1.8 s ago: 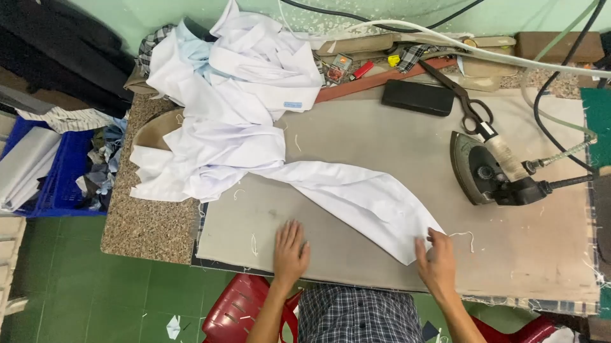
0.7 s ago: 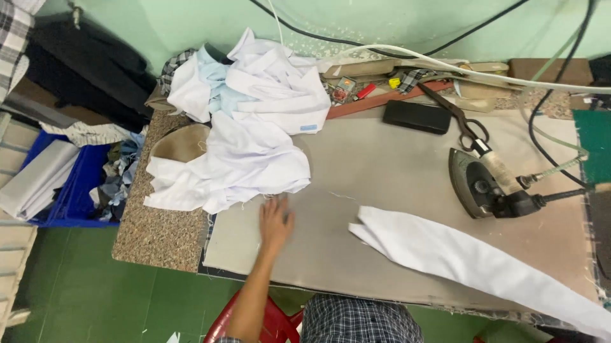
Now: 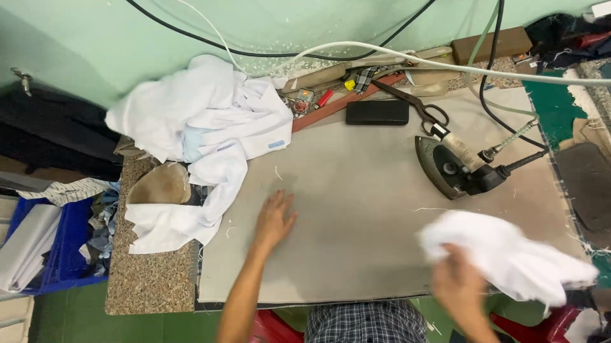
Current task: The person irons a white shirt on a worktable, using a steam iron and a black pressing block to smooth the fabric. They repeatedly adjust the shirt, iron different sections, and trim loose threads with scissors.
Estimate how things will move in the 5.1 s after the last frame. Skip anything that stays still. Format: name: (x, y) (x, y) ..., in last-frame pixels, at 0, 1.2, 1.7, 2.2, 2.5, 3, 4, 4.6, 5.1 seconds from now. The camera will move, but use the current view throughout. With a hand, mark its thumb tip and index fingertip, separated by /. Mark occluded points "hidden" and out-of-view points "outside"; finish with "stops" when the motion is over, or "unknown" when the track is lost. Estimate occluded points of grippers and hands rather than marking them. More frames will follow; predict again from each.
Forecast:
white shirt panel: (506, 255) (336, 237) (348, 237) (347, 238) (347, 228) (363, 245) (371, 245) stops
white fabric piece: (199, 214) (199, 214) (199, 172) (212, 151) stops
steam iron: (453, 167) (453, 167) (453, 167) (453, 167) (453, 167) (453, 167) (481, 146) (488, 123) (508, 144)
left hand: (293, 212)/(290, 195) (267, 242)/(264, 242) (170, 165)/(160, 156) (347, 289)/(331, 262) (309, 274)/(310, 264) (239, 281)/(242, 269) (310, 225)/(300, 209) (319, 238)/(308, 223) (316, 233)/(302, 220)
right hand: (456, 274)/(456, 262) (410, 210)/(409, 203) (430, 269)/(430, 253) (419, 251)/(413, 243) (466, 230)/(465, 223) (501, 308)/(493, 301) (473, 145)/(476, 132) (473, 106)/(487, 91) (482, 153)/(496, 133)

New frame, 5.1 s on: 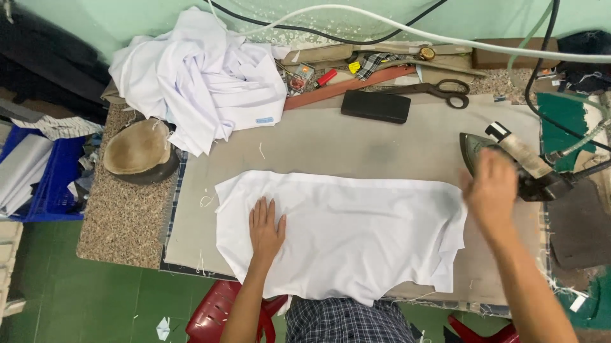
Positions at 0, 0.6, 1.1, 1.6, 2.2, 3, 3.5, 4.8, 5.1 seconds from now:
white shirt panel: (339, 236) (349, 201) (357, 201) (362, 201) (352, 193) stops
left hand: (283, 216)/(272, 201) (304, 170)/(291, 154) (306, 211)/(296, 189) (336, 230)/(326, 206) (232, 209)/(219, 196) (196, 199)/(186, 191) (230, 265)/(224, 267) (269, 210)/(258, 187) (266, 207)/(258, 186)
right hand: (464, 169)/(483, 150) (401, 179)/(423, 163) (525, 270)/(566, 271) (408, 219)/(431, 203) (356, 218)/(367, 202) (354, 219)/(364, 202) (320, 231)/(330, 216) (436, 255)/(451, 249) (364, 220)/(369, 205)

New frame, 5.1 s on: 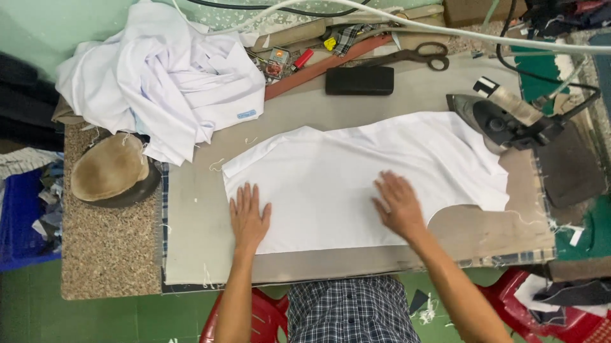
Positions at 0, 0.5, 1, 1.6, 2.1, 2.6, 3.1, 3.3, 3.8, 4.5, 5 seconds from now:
steam iron: (501, 119) (502, 119) (508, 117) (317, 240) (289, 248) (296, 246) (280, 244) (267, 248) (243, 256) (321, 234) (399, 226)
left hand: (268, 205)/(255, 185) (339, 227)/(314, 213) (327, 227)/(299, 216) (254, 238)/(237, 227) (231, 257)/(219, 250) (243, 267)/(240, 272) (237, 269)/(235, 274) (234, 271)/(234, 275) (240, 274)/(214, 294) (263, 221)/(242, 207) (265, 222)/(246, 206)
right hand: (373, 198)/(375, 182) (539, 126)/(528, 110) (493, 111)/(511, 93) (299, 251)/(309, 231) (272, 258)/(283, 238) (278, 256)/(284, 234) (268, 252)/(276, 235) (255, 257)/(263, 238) (228, 266)/(233, 245) (298, 237)/(314, 228) (374, 226)/(392, 223)

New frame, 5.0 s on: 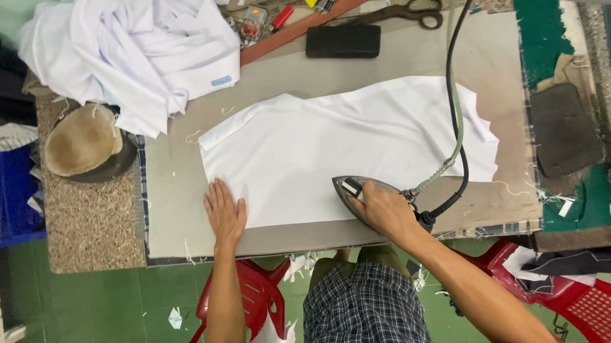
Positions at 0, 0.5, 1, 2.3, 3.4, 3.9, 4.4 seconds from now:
steam iron: (374, 202) (500, 111) (497, 44) (319, 170) (405, 196) stops
black pressing block: (343, 41) (343, 41) (341, 45) (236, 154) (311, 159) stops
left hand: (242, 199)/(223, 183) (258, 144)/(234, 126) (339, 64)/(349, 32) (244, 163)/(231, 148) (321, 175)/(322, 150) stops
right hand: (348, 202)/(368, 199) (483, 98)/(508, 87) (507, 54)/(519, 12) (295, 166)/(302, 152) (394, 209)/(424, 190) (398, 178)/(425, 177) (406, 170)/(427, 181)

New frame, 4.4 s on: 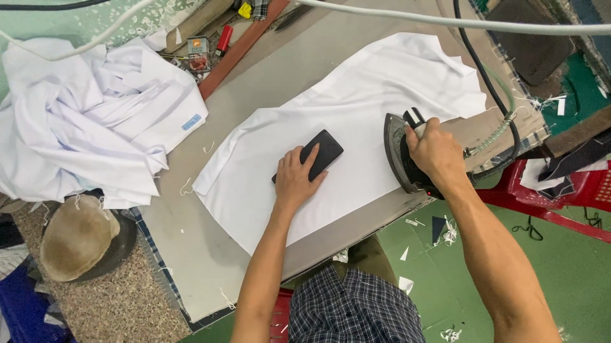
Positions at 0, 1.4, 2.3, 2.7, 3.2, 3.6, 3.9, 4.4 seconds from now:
steam iron: (415, 152) (469, 160) (334, 192) (307, 229) (308, 232) (290, 237) (263, 246) (244, 258)
black pressing block: (309, 159) (390, 181) (231, 192) stops
left hand: (325, 173)/(317, 146) (404, 197)/(410, 170) (296, 217)/(275, 206) (279, 258)/(255, 256) (270, 268)/(245, 267) (277, 259)/(253, 258) (275, 263)/(251, 261) (273, 276)/(253, 268)
right hand: (406, 131)/(429, 133) (460, 147)/(480, 150) (328, 208)/(319, 189) (299, 249)/(301, 226) (348, 236)/(307, 226) (277, 248)/(274, 224) (247, 258)/(253, 233) (228, 265)/(237, 245)

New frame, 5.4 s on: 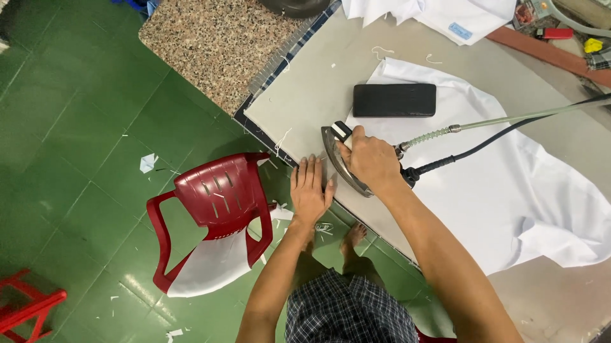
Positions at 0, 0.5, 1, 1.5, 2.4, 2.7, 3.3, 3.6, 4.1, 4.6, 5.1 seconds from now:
steam iron: (355, 157) (392, 197) (431, 235) (467, 261) (391, 202) (360, 179) (350, 169) (356, 167) (357, 162) (355, 161) (408, 205)
black pressing block: (394, 100) (394, 100) (394, 100) (394, 100) (394, 100) (394, 100) (394, 100) (394, 100) (355, 93) (282, 99) (329, 146)
left hand: (330, 179)/(320, 158) (338, 176)/(333, 156) (338, 176)/(335, 155) (341, 176)/(339, 156) (331, 177)/(333, 156) (328, 178)/(323, 154) (316, 177)/(305, 150) (349, 96)/(344, 76) (339, 111)/(358, 93) (291, 121)/(300, 84) (330, 165)/(352, 146)
right hand: (340, 147)/(359, 146) (377, 188)/(395, 189) (418, 231)/(431, 228) (449, 259)/(466, 256) (375, 194)/(393, 192) (345, 172)/(364, 167) (333, 168)/(353, 158) (335, 167)/(352, 158) (333, 166)/(350, 155) (334, 165)/(349, 151) (382, 206)/(399, 203)

